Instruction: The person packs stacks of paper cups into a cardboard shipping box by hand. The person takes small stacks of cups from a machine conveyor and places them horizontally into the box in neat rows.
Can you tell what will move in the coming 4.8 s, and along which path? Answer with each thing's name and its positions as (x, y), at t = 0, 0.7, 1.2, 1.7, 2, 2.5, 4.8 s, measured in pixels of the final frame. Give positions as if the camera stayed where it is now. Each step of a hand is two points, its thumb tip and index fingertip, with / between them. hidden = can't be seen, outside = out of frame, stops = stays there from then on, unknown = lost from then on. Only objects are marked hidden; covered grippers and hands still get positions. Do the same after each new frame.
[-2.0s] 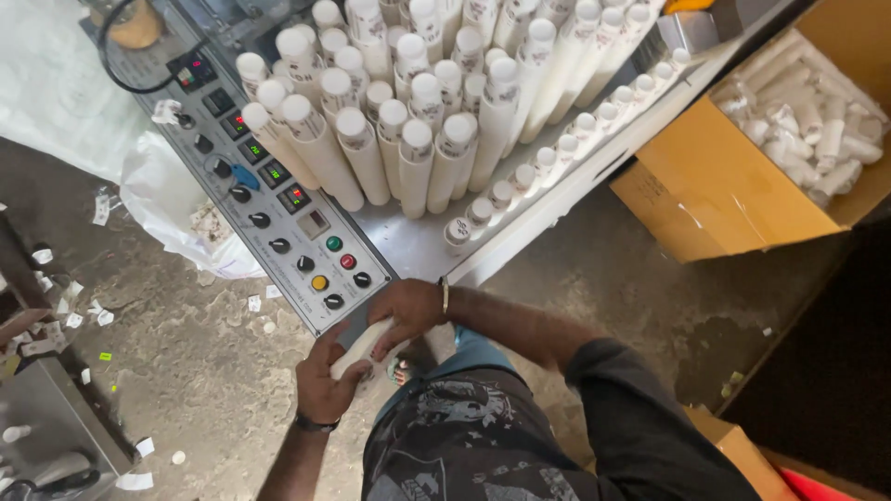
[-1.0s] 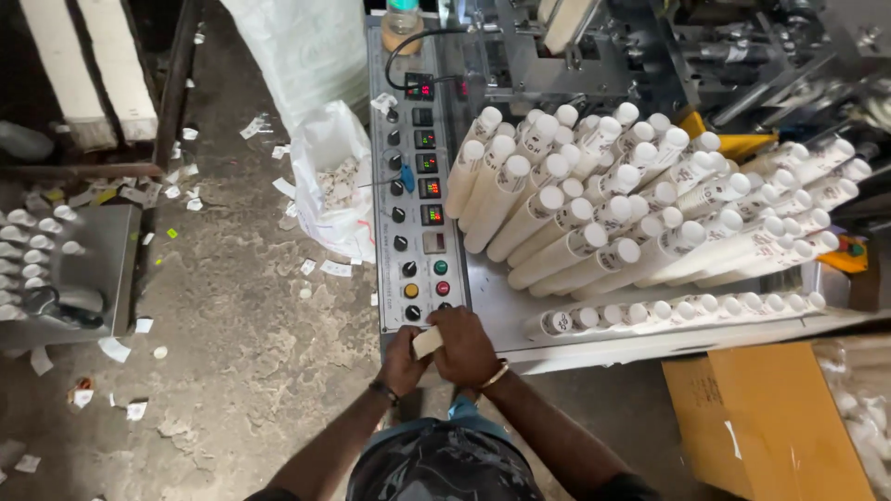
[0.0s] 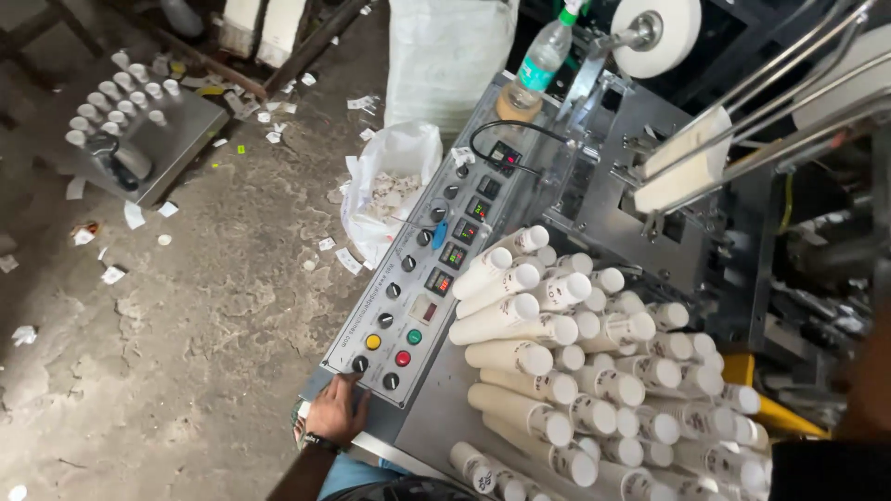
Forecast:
left hand: (367, 393)/(358, 374) (362, 391)/(355, 376) (360, 396)/(356, 383) outside outside outside outside
right hand: (845, 162)/(859, 139) (698, 159)/(687, 160) outside outside outside outside outside

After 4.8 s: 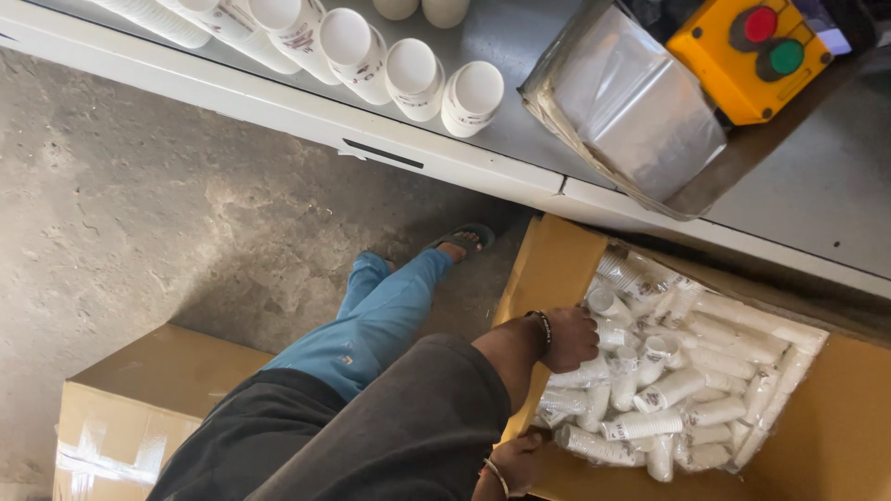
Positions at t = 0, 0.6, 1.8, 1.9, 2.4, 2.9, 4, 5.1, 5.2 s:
large open cardboard box: (696, 379) (685, 391) (660, 366) stops
wrapped stack of paper cups: hidden hidden (750, 402) (789, 410) (791, 373) (766, 350) hidden hidden hidden
wrapped stack of paper cups: hidden hidden hidden hidden hidden hidden (753, 437) (776, 448) (770, 448)
left hand: (572, 362)/(577, 352) (564, 352)/(562, 345) (729, 346)/(726, 339) (741, 350)/(732, 343) (742, 355)/(755, 365) (688, 396)/(690, 372) (680, 389)/(691, 371) (767, 394)/(783, 393) (740, 383)/(737, 377)
right hand: (540, 464)/(527, 467) (538, 434)/(534, 429) (732, 411)/(756, 413) (771, 420)/(800, 423) (806, 374)/(798, 374) (729, 406)/(735, 401) (725, 374)/(734, 361) (766, 436)/(786, 444) (763, 459)/(787, 477)

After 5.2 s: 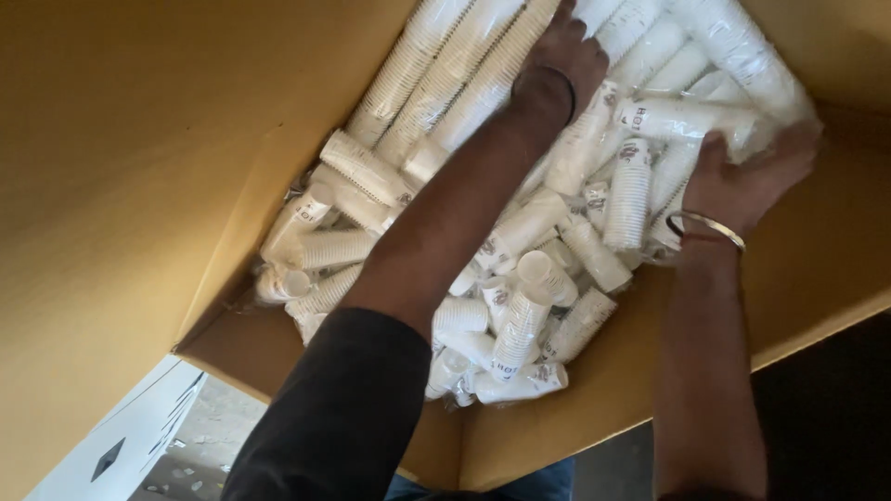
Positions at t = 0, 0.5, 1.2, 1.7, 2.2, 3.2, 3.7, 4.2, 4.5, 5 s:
wrapped stack of paper cups: (689, 120) (634, 26) (604, 38) hidden hidden hidden hidden hidden hidden hidden
wrapped stack of paper cups: (582, 139) (582, 139) (563, 143) (552, 140) hidden hidden hidden hidden hidden hidden
wrapped stack of paper cups: (522, 231) (522, 231) (522, 231) (522, 231) (519, 167) (524, 73) hidden hidden hidden hidden
wrapped stack of paper cups: hidden hidden (670, 157) (670, 157) (670, 157) (670, 157) (753, 84) hidden hidden hidden
wrapped stack of paper cups: (629, 195) (629, 195) (629, 195) (629, 195) (629, 195) (629, 195) (629, 195) (628, 183) (627, 178) (648, 33)
left hand: (585, 76)/(586, 64) (545, 107)/(579, 84) (445, 260)/(449, 199) (402, 264)/(421, 199) (500, 199)/(527, 134) (530, 200)/(537, 183) unknown
right hand: (706, 140)/(781, 111) outside/(707, 11) (579, 165)/(570, 138) (555, 139)/(611, 102) (544, 150)/(541, 160) (534, 95)/(533, 49) (728, 77)/(805, 46) (568, 122)/(586, 120) (628, 235)/(597, 198) outside

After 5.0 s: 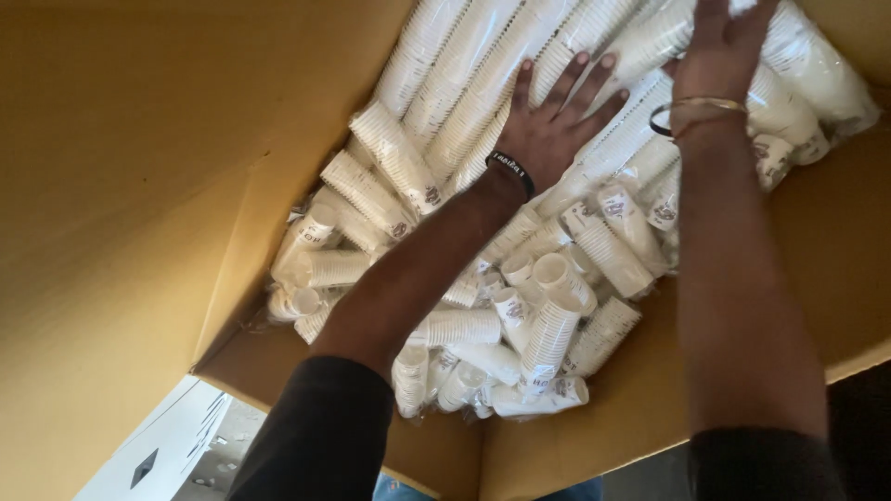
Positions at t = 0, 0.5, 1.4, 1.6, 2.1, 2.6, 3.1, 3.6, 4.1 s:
wrapped stack of paper cups: (766, 161) (766, 161) (691, 194) (708, 138) hidden hidden hidden hidden hidden
wrapped stack of paper cups: (607, 250) (607, 250) (607, 250) (607, 250) (607, 250) (607, 250) (599, 264) (627, 301) (583, 193)
left hand: (581, 133)/(624, 90) (562, 198)/(593, 137) (544, 291)/(546, 242) (537, 282)/(533, 233) (560, 236)/(580, 189) (555, 235)/(579, 191) (573, 253)/(599, 220) (583, 321)/(615, 261) (537, 385)/(563, 345)
right hand: outside (734, 119)/(773, 60) (658, 175)/(706, 115) (726, 139)/(769, 94) (636, 143)/(645, 104) (695, 160)/(719, 115) (659, 122)/(683, 110) (686, 152)/(710, 111) (584, 222)/(621, 129)

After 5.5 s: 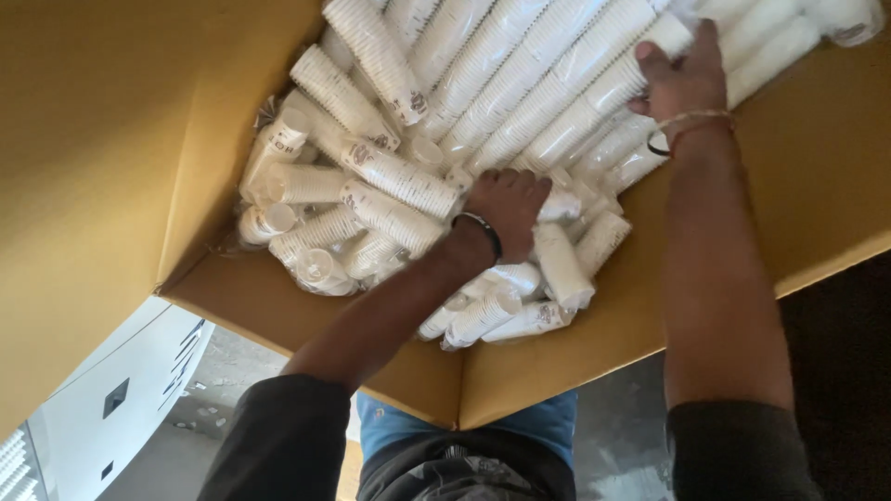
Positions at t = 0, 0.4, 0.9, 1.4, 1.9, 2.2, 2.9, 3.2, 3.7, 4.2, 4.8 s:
wrapped stack of paper cups: (546, 203) (592, 161) (709, 78) hidden hidden hidden hidden hidden hidden hidden hidden
wrapped stack of paper cups: (561, 264) (561, 264) (626, 199) (597, 114) (562, 133) hidden hidden hidden hidden hidden hidden
wrapped stack of paper cups: (394, 218) (394, 218) (394, 218) (394, 218) (510, 203) (585, 143) (574, 157) (574, 157) hidden hidden hidden
wrapped stack of paper cups: (599, 245) (599, 245) (599, 245) (599, 245) (599, 245) (599, 245) (565, 239) (561, 269) hidden hidden hidden
wrapped stack of paper cups: (400, 178) (400, 178) (400, 178) (400, 178) (400, 178) (400, 178) (400, 178) (400, 178) (400, 178) (349, 151) (534, 81)
left hand: (531, 233)/(544, 181) (583, 141)/(588, 112) (575, 236)/(590, 179) (573, 175)/(558, 114) (496, 232)/(517, 186) (572, 171)/(565, 129) (568, 266)/(583, 229) (577, 265)/(586, 243) (601, 123)/(624, 54) (459, 152)/(487, 109) (596, 74)/(593, 38)
right hand: (644, 49)/(706, 17) (621, 182)/(634, 74) (699, 84)/(795, 55) (620, 155)/(679, 60) (632, 143)/(677, 127) (608, 198)/(655, 101) (673, 159)/(688, 134) (658, 179)/(677, 173) (769, 19)/outside outside (626, 109)/(694, 24)

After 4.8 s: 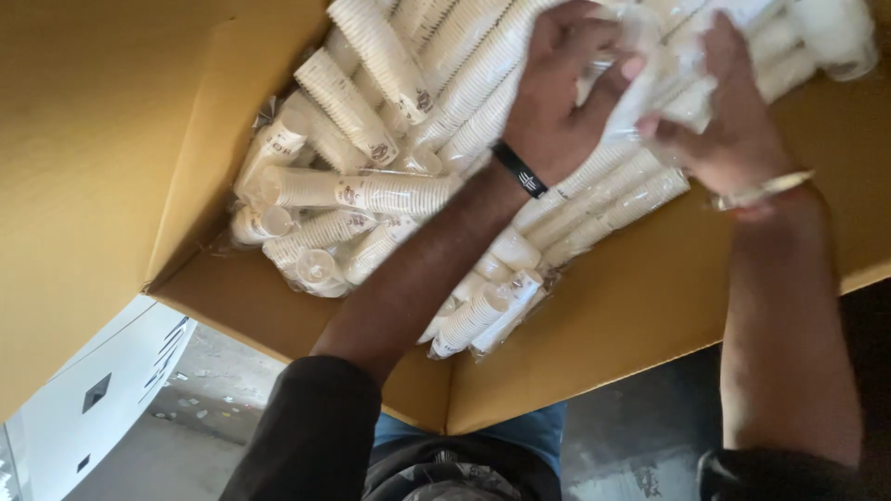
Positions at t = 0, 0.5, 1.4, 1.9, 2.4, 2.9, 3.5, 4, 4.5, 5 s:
wrapped stack of paper cups: (633, 77) (652, 122) hidden hidden hidden hidden hidden hidden hidden hidden
wrapped stack of paper cups: (381, 60) (391, 39) (710, 96) hidden hidden hidden hidden hidden hidden hidden
wrapped stack of paper cups: (395, 193) (395, 193) (428, 199) (680, 120) (729, 97) hidden hidden hidden hidden hidden
wrapped stack of paper cups: (347, 107) (347, 107) (347, 107) (347, 107) (412, 71) (542, 67) (828, 70) (814, 60) hidden hidden
wrapped stack of paper cups: (510, 246) (510, 246) (510, 246) (510, 246) (510, 246) (510, 246) (523, 246) (598, 143) (563, 200) (779, 153)
left hand: (637, 75)/(637, 39) (423, 62)/(351, 1) (453, 216)/(475, 186) (587, 185)/(576, 111) (428, 106)/(361, 34) (574, 94)/(523, 20) (490, 267)/(522, 215) (564, 197)/(563, 137) (541, 241)/(535, 187) (589, 215)/(597, 142)
right hand: (653, 111)/(727, 32) (670, 98)/(701, 99) (765, 43)/(805, 44) (722, 78)/(751, 44) (889, 39)/(873, 31) (730, 124)/(806, 58) (842, 44)/(870, 36) (785, 93)/(858, 36) unknown

